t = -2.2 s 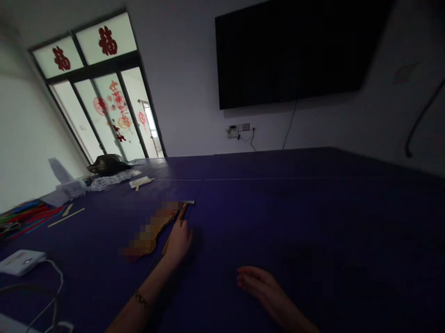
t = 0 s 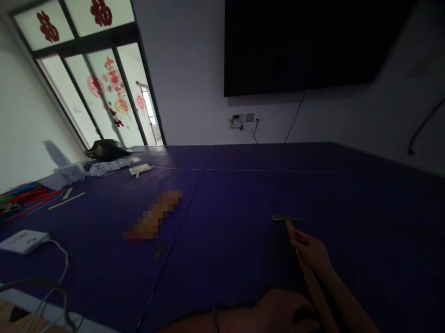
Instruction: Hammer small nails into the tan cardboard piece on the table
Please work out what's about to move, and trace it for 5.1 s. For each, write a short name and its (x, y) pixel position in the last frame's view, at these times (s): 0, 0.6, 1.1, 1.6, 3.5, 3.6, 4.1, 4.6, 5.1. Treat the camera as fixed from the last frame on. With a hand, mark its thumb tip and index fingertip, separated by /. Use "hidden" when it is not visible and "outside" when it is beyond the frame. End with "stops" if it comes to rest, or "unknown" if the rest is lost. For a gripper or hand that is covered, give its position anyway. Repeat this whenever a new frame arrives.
wooden-handled hammer: (300, 254) (302, 253) (302, 255) (302, 254) (300, 254) (301, 254) (311, 263) stops
tan cardboard piece with red stripes: (154, 216) (154, 216) (154, 216) (154, 216) (170, 202) (180, 203) (245, 247) (243, 239) (241, 238)
left hand: (318, 330)/(317, 320) outside/(321, 328) outside/(321, 328) (305, 312)/(314, 308) (169, 206)/(165, 207) (181, 208)/(179, 207) (230, 250)/(232, 237) (231, 244)/(232, 228) (237, 257)/(237, 248)
right hand: (291, 238)/(288, 233) (294, 240)/(293, 235) (294, 241)/(295, 239) (294, 241)/(296, 241) (293, 243)/(291, 242) (293, 243)/(291, 243) (301, 242)/(302, 243) (242, 255)/(237, 245) (244, 251)/(237, 245)

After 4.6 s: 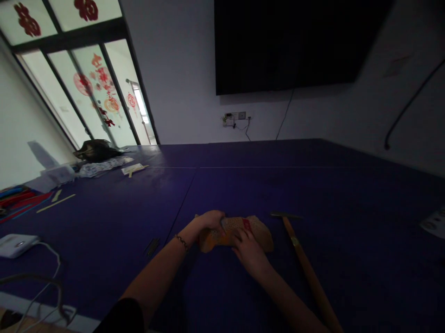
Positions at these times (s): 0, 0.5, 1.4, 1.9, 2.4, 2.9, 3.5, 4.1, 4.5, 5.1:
small nail: hidden hidden hidden hidden hidden hidden (192, 247) (222, 262) hidden hidden
left hand: (224, 237)/(225, 223) (230, 249)/(229, 241) (159, 247)/(152, 238) (156, 251)/(158, 245) (157, 249)/(158, 250) (161, 251)/(162, 256) (192, 249)/(191, 251) (225, 270)/(225, 273) (225, 270)/(229, 272) (226, 215)/(225, 215)
right hand: (234, 247)/(229, 238) (236, 243)/(229, 237) (227, 252)/(222, 255) (227, 251)/(223, 255) (226, 253)/(222, 257) (226, 253)/(223, 257) (227, 254)/(220, 252) (225, 262)/(219, 266) (233, 252)/(225, 244) (236, 246)/(235, 233)

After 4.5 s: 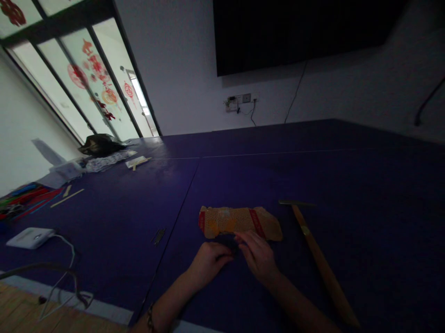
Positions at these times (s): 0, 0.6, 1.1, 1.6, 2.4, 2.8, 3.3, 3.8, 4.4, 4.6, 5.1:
tan cardboard piece with red stripes: (240, 222) (239, 222) (239, 227) (240, 232) stops
small nail: hidden hidden hidden hidden hidden (244, 220) (251, 228) stops
left hand: (231, 259)/(235, 261) (231, 205)/(230, 205) (234, 210)/(233, 210) (235, 215)/(234, 216) (233, 214)/(233, 215) (245, 220)/(246, 223) (251, 231)/(251, 233) stops
right hand: (239, 242)/(231, 234) (242, 235)/(241, 222) (247, 234)/(238, 233) (246, 243)/(239, 236) (241, 246)/(236, 231) (247, 243)/(243, 229) (255, 235)/(253, 227) stops

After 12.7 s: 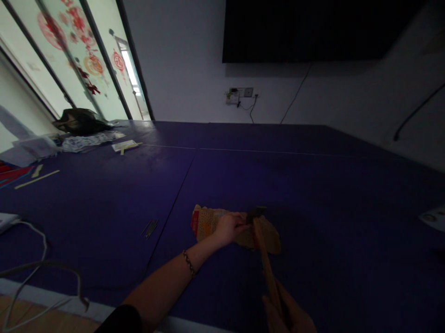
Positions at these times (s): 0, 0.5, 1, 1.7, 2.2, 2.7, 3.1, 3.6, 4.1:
wooden-handled hammer: hidden hidden (303, 259) hidden hidden (300, 269) stops
left hand: (250, 227)/(247, 230) (249, 227)/(247, 230) (246, 230)/(248, 221) (197, 221)/(199, 221) (150, 235)/(154, 234) (152, 235)/(153, 238) (174, 237)/(175, 240) (202, 241)/(204, 236) (212, 239)/(203, 237)

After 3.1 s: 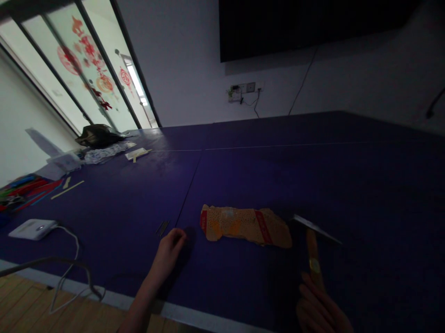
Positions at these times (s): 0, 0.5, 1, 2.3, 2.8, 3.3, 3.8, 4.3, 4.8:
wooden-handled hammer: (314, 263) (314, 264) (313, 265) (289, 260) (288, 260) (285, 258) (285, 259) (287, 256) (277, 252)
small nail: hidden (212, 237) (217, 235) (253, 221) (252, 221) (254, 221) stops
left hand: (185, 236)/(186, 239) (210, 238)/(212, 234) (220, 236)/(211, 234) (252, 224)/(252, 225) (252, 225)/(252, 226) (251, 224)/(254, 221) (255, 222)/(256, 224) stops
right hand: (309, 299)/(306, 283) (310, 293)/(306, 283) (306, 293)/(303, 283) (284, 285)/(282, 289) (284, 284)/(282, 287) (279, 281)/(281, 285) (278, 280)/(281, 286) (276, 280)/(281, 282) (269, 285)/(270, 281)

